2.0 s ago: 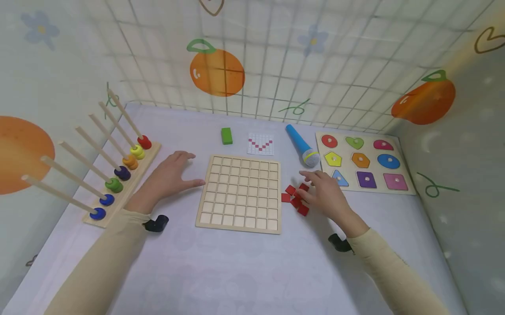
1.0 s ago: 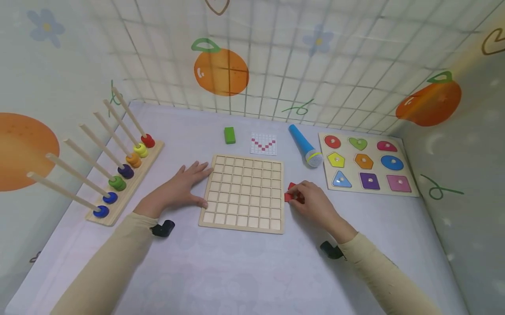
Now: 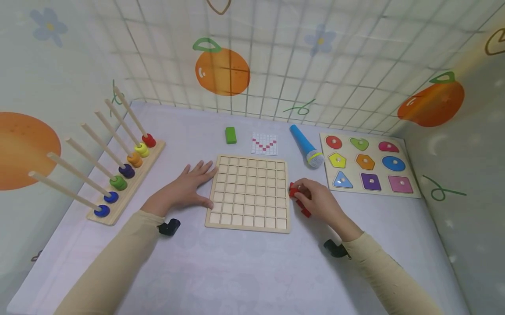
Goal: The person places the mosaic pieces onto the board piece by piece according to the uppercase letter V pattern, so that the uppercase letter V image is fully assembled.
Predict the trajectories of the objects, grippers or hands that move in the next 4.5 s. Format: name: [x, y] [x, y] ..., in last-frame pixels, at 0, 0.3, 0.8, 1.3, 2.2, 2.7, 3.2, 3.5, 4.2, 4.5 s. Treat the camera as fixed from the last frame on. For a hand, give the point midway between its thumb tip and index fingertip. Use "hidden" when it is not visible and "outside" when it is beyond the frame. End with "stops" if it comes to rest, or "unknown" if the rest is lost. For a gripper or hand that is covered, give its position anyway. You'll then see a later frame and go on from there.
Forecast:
red square mosaic tile: [293, 192] [293, 190] [283, 191] [267, 197] [250, 209] stops
right hand: [292, 192] [291, 189] [282, 189] [266, 195] [250, 209] [249, 211] [249, 211] [249, 210] [269, 204] [283, 201]

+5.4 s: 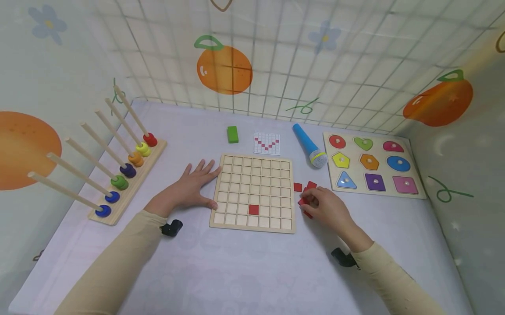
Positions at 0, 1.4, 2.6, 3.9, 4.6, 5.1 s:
red square mosaic tile: [302, 202] [302, 200] [280, 198] [246, 198] stops
right hand: [300, 203] [301, 200] [279, 197] [244, 197] stops

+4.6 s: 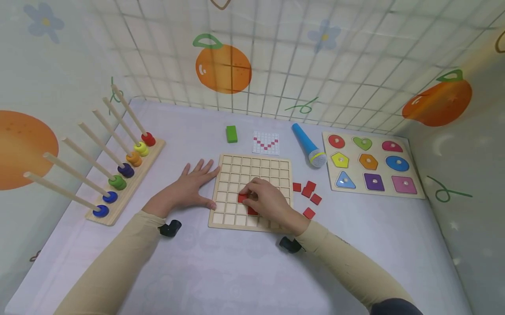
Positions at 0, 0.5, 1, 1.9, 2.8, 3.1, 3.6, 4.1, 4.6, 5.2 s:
right hand: [240, 199] [239, 199] [240, 198] [257, 196] [291, 187] [295, 186] [296, 187] [296, 185] [296, 184] [288, 184]

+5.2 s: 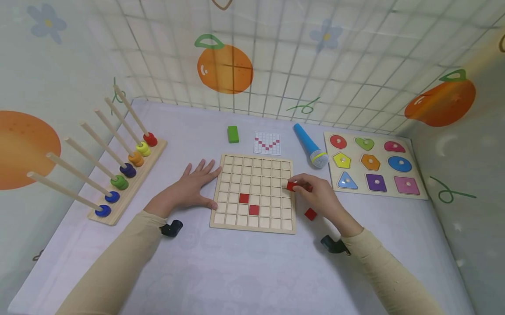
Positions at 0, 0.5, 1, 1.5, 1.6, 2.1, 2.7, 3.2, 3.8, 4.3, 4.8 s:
red square mosaic tile: [291, 186] [281, 186] [268, 187] [255, 187] [252, 188] [241, 187] [234, 187] stops
right hand: [290, 185] [278, 186] [265, 186] [252, 187] [250, 187] [240, 186] [233, 187] [233, 188] [232, 188] [235, 187] [242, 189]

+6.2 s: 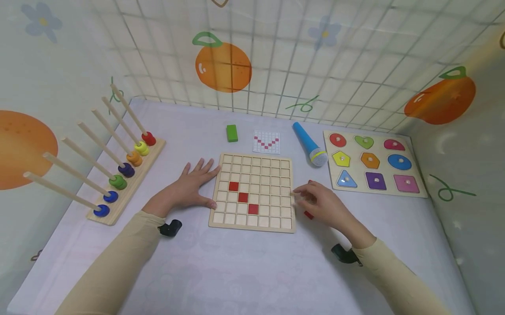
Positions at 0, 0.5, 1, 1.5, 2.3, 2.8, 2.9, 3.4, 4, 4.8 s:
red square mosaic tile: [309, 214] [308, 212] [309, 209] [309, 208] [305, 203] [300, 199] [299, 199] [291, 195] [280, 190] [265, 185]
right hand: [295, 198] [304, 209] [306, 210] [305, 211] [303, 203] [299, 198] [298, 198] [290, 194] [280, 189] [263, 185]

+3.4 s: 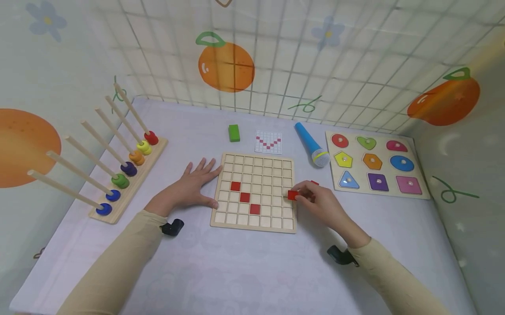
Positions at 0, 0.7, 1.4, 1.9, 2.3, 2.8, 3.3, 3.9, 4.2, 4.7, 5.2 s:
red square mosaic tile: [293, 195] [282, 190] [267, 185] [254, 181] [243, 177] [233, 175] [227, 175] stops
right hand: [292, 195] [282, 189] [265, 185] [253, 181] [242, 177] [232, 174] [228, 174] [225, 175] [225, 176] [227, 175] [232, 175]

